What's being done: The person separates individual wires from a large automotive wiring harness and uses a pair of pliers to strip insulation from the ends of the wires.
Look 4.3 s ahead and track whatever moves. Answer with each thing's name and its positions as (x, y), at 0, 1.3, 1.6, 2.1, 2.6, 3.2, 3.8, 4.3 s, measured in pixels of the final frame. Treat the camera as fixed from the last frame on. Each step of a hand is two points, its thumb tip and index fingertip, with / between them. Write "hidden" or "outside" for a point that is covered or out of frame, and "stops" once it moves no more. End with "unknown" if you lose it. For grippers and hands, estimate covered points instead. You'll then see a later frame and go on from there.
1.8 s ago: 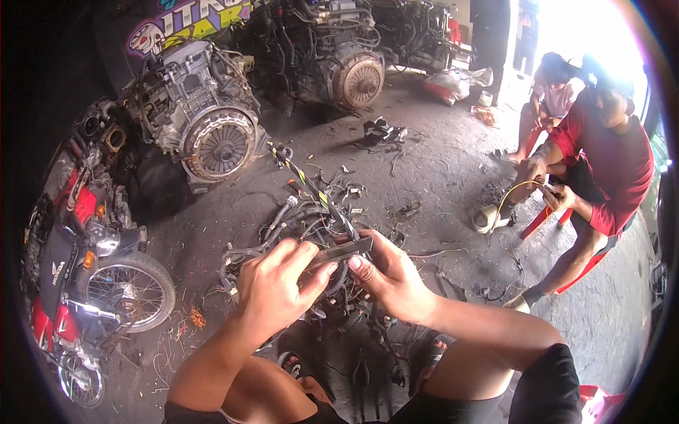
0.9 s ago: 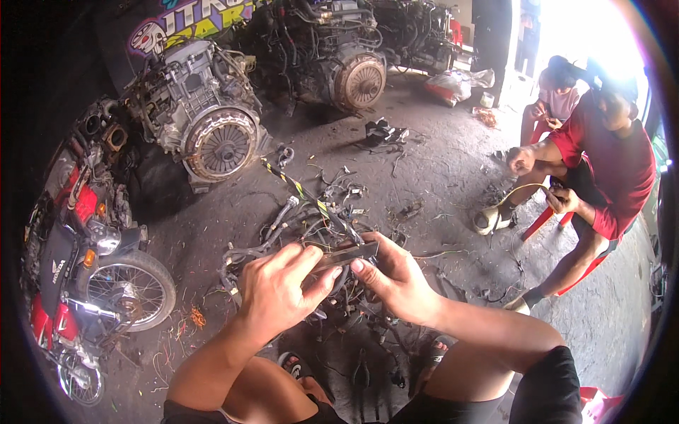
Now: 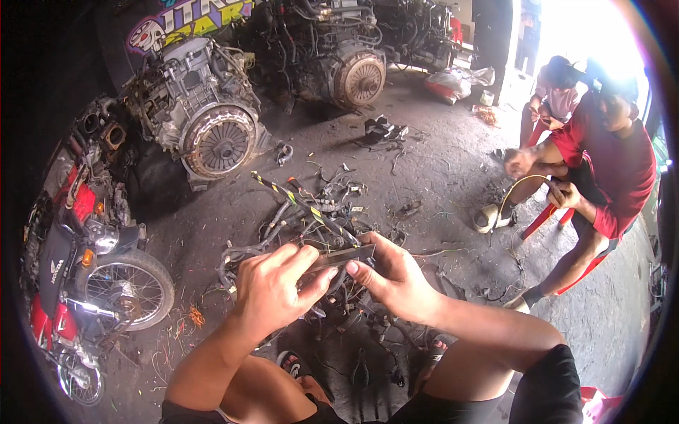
automotive wiring harness: (345, 238) (334, 249) (334, 248) (329, 249) (334, 252) (333, 261) (355, 251) (350, 238)
metal utility knife: (339, 257) (297, 208) (305, 212) (291, 210) (300, 218) (299, 214) (349, 237) (329, 219)
left hand: (332, 271)/(313, 265) (320, 222)/(317, 227) (324, 229)/(326, 230) (313, 226)/(317, 228) (319, 237)/(325, 237) (319, 230)/(324, 230) (356, 253)/(354, 241) (343, 239)/(340, 234)
right hand: (347, 267)/(352, 258) (352, 261)/(361, 252) (354, 265)/(363, 255) (355, 246)/(355, 245) (350, 241)/(351, 249) (349, 269)/(352, 260) (365, 242)/(375, 245) (364, 229)/(367, 231)

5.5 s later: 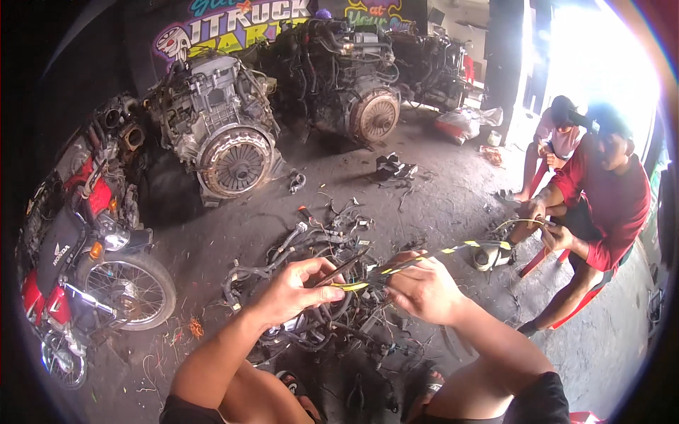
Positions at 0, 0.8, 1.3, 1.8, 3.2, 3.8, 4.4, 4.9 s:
automotive wiring harness: (355, 288) (361, 298) (372, 297) (366, 311) (342, 292) (343, 290) (358, 302) (344, 283)
metal utility knife: (339, 270) (351, 286) (369, 290) hidden hidden hidden hidden hidden
left hand: (343, 294)/(340, 285) (342, 289)/(346, 289) (366, 306)/(376, 295) (360, 315)/(355, 307) (330, 284)/(325, 283) (330, 289)/(329, 297) (353, 305)/(362, 305) (324, 275)/(327, 286)
right hand: (387, 299)/(390, 289) (390, 296)/(377, 286) (393, 281)/(383, 282) (381, 322)/(378, 306) (406, 294)/(408, 285) (432, 263)/(431, 255) (440, 251)/(432, 244) (418, 311)/(417, 300)

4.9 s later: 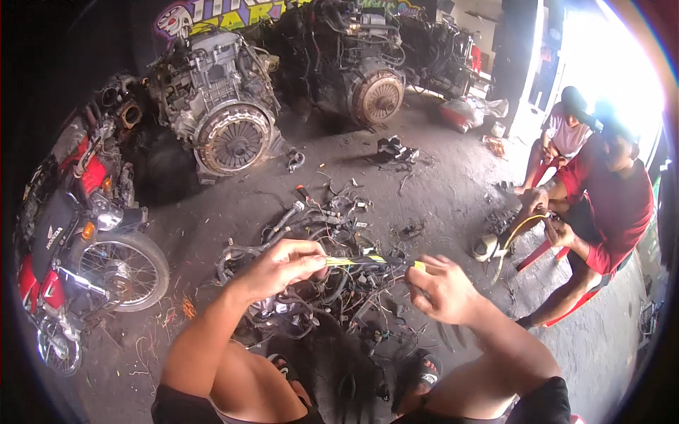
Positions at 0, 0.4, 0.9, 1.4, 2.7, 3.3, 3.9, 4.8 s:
automotive wiring harness: (342, 265) (323, 269) (331, 258) (364, 268) (374, 278) (352, 284) (294, 269) (354, 264)
left hand: (321, 256)/(323, 267) (301, 265)/(298, 274) (318, 268)/(320, 268) (357, 264)/(354, 266) (357, 272)/(360, 276) (340, 283)/(337, 281) (263, 250)/(267, 261) (355, 268)/(358, 269)
right hand: (417, 298)/(417, 286) (471, 280)/(478, 271) (415, 292)/(426, 236) (394, 279)/(398, 279) (385, 285)/(387, 289) (407, 296)/(405, 284) (477, 269)/(479, 265) (414, 216)/(416, 198)

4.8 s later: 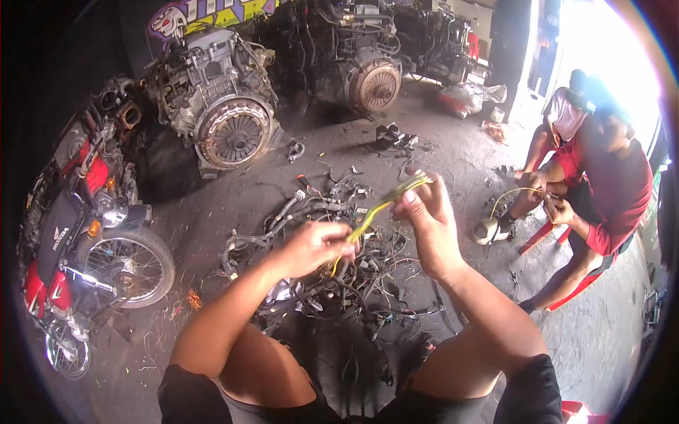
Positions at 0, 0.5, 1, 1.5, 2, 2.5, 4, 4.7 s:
automotive wiring harness: (350, 244) (348, 243) (354, 244) (323, 242) (319, 252) (336, 249) (337, 253) (347, 246)
left hand: (353, 248)/(356, 249) (322, 138)/(333, 137) (339, 177)/(339, 168) (320, 222)/(329, 220) (305, 212)/(306, 195) (295, 192)/(290, 180) (332, 260)/(334, 254) (326, 211)/(334, 208)
right hand: (406, 194)/(408, 178) (353, 263)/(340, 263) (360, 255)/(348, 261) (409, 212)/(402, 222) (370, 272)/(374, 235) (346, 277)/(332, 268) (343, 268)/(341, 272) (345, 273)/(350, 261)

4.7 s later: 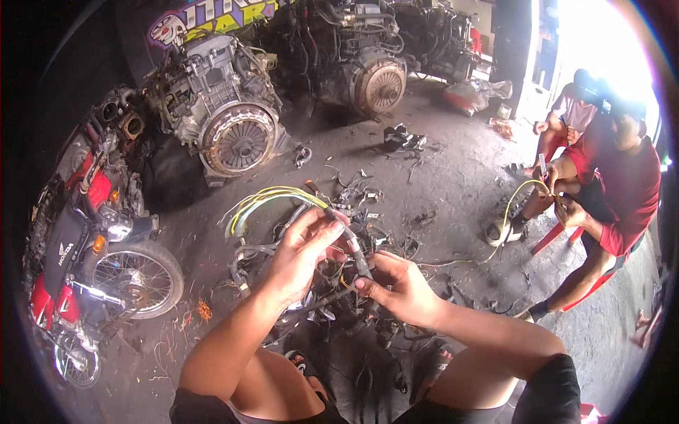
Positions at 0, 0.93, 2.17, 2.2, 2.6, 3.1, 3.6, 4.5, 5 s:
automotive wiring harness: (359, 261) (355, 263) (362, 255) (363, 254) (362, 256) (368, 250) (367, 249) (369, 245) (353, 262)
left hand: (335, 225)/(344, 220) (326, 217)/(340, 204) (349, 253)/(351, 245) (350, 252)/(352, 245) (351, 250)/(353, 241) (355, 249)/(356, 240) (353, 243)/(353, 242) (359, 245)/(361, 251) (365, 241)/(368, 247)
right hand: (357, 288)/(362, 274) (359, 286)/(362, 282) (366, 277)/(376, 263) (368, 274)/(378, 261) (366, 274)/(377, 258) (369, 267)/(382, 256) (368, 263)/(378, 258) (372, 255)/(374, 268) (364, 275)/(353, 294)

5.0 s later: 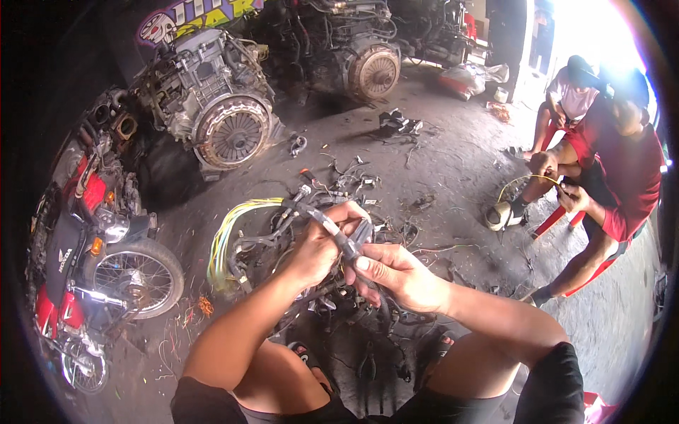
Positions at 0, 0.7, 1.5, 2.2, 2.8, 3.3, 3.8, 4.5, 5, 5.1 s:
automotive wiring harness: (348, 250) (365, 234) (365, 230) (358, 239) (364, 230) (361, 229) (366, 235) (364, 228) (376, 249) (384, 247)
left hand: (360, 228)/(363, 234) (352, 239)/(352, 202) (337, 243)/(345, 243) (334, 216)/(340, 212) (357, 233)/(366, 237) (341, 236)/(350, 226) (338, 261)/(340, 247) (361, 241)/(360, 228) (364, 262)/(368, 238) (363, 266)/(383, 240)
right hand: (359, 264)/(349, 284) (366, 248)/(378, 191) (372, 233)/(372, 250) (369, 249)/(353, 224) (370, 240)/(370, 202) (379, 231)/(370, 206) (379, 242)/(367, 234) (385, 242)/(381, 223) (401, 217)/(406, 210) (400, 225)/(402, 218)

